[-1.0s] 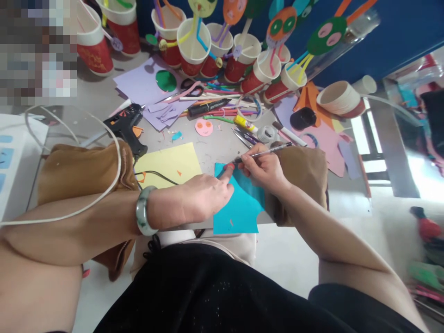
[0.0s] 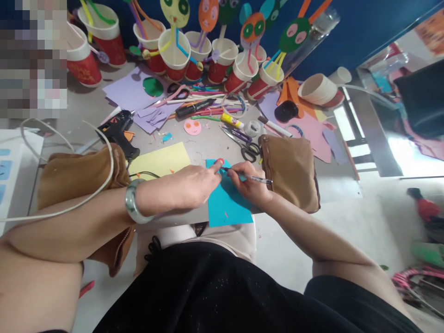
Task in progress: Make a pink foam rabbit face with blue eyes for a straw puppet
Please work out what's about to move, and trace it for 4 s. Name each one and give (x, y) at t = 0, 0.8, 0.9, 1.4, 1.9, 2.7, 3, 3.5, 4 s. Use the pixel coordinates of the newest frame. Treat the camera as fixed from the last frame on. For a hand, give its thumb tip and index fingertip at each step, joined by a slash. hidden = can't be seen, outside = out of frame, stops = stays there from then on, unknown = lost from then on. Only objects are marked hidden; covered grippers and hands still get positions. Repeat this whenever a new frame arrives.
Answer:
turquoise paper sheet: (229, 197) (229, 198) (229, 198) (230, 197) (227, 193) (227, 193) (229, 193) (227, 192) (235, 178)
slim pen: (247, 177) (242, 183) (245, 182) (251, 175) (257, 154) (260, 112) (257, 113) hidden hidden
left hand: (208, 186)/(208, 185) (206, 185)/(207, 185) (206, 185)/(207, 185) (208, 182)/(210, 183) (212, 153)/(220, 147) (208, 159)/(210, 153) (213, 180)/(205, 156) (210, 179)/(206, 160) (219, 163)/(210, 155)
right hand: (228, 171)/(230, 174) (226, 177)/(226, 179) (228, 176)/(228, 177) (236, 163)/(233, 157) (242, 144)/(248, 139) (253, 110)/(256, 104) (256, 112)/(253, 102) (257, 114)/(258, 95) (250, 153)/(250, 149)

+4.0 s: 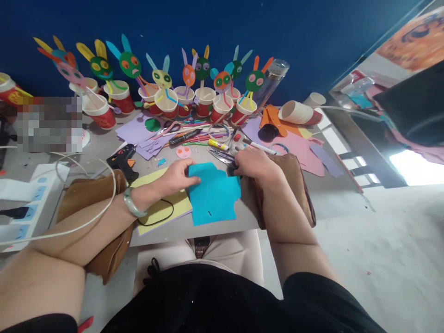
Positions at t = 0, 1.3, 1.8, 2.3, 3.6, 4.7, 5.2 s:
turquoise paper sheet: (213, 193) (191, 210) (191, 166) (176, 156) (180, 144) (169, 131) (168, 128)
black-handled scissors: (228, 163) (214, 149) (240, 133) (230, 142) (219, 142) (210, 158) (211, 163)
right hand: (237, 172)/(237, 168) (208, 173)/(219, 163) (220, 140)/(230, 144) (210, 151)/(222, 153) (202, 156)/(217, 157) (207, 179)/(214, 168) (210, 177)/(221, 174)

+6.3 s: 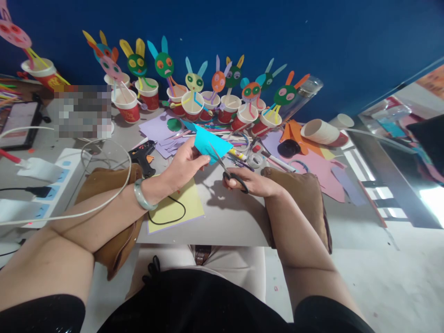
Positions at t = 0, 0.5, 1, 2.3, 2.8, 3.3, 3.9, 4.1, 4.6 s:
turquoise paper sheet: (210, 142) (210, 142) (210, 142) (215, 153) (219, 156) (220, 155) (220, 155) (223, 153) (229, 147)
black-handled scissors: (226, 171) (226, 171) (226, 170) (225, 170) (227, 173) (227, 174) (227, 173) (229, 166) (266, 144)
left hand: (213, 158)/(208, 150) (212, 158)/(208, 150) (211, 157)/(206, 149) (216, 167)/(213, 154) (218, 171)/(213, 158) (218, 175)/(213, 165) (218, 178)/(213, 168) (217, 180)/(220, 159) (214, 175)/(217, 158)
right hand: (226, 182)/(230, 186) (227, 182)/(233, 187) (226, 181)/(235, 186) (226, 185)/(235, 183) (231, 187)/(236, 186) (230, 189)/(236, 186) (227, 186)/(237, 185) (225, 177)/(235, 183) (249, 139)/(254, 145)

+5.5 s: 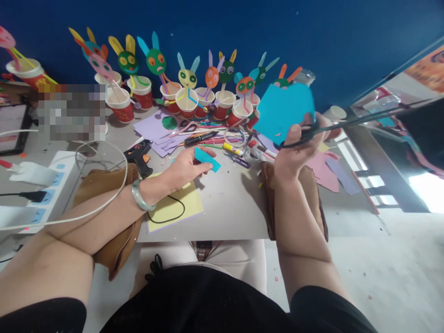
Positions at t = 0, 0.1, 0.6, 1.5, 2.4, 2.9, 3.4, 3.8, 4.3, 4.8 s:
turquoise paper sheet: (284, 111) (292, 111) (277, 146) stops
black-handled scissors: (326, 129) (309, 127) (244, 146) (231, 156) (218, 165) stops
small turquoise paper piece: (207, 159) (206, 159) (212, 165) (205, 144) (208, 149) stops
left hand: (214, 166)/(214, 156) (212, 164)/(213, 155) (216, 172)/(213, 172) (208, 148)/(202, 155) (209, 153)/(202, 160) (209, 153)/(201, 160) (209, 153)/(201, 159) (209, 154)/(203, 160) (210, 154)/(201, 160) (208, 153)/(199, 159)
right hand: (291, 124)/(282, 122) (284, 125)/(287, 125) (224, 156)/(228, 163) (214, 173)/(222, 167) (212, 182)/(218, 181) (213, 182)/(218, 181) (214, 181)/(220, 181) stops

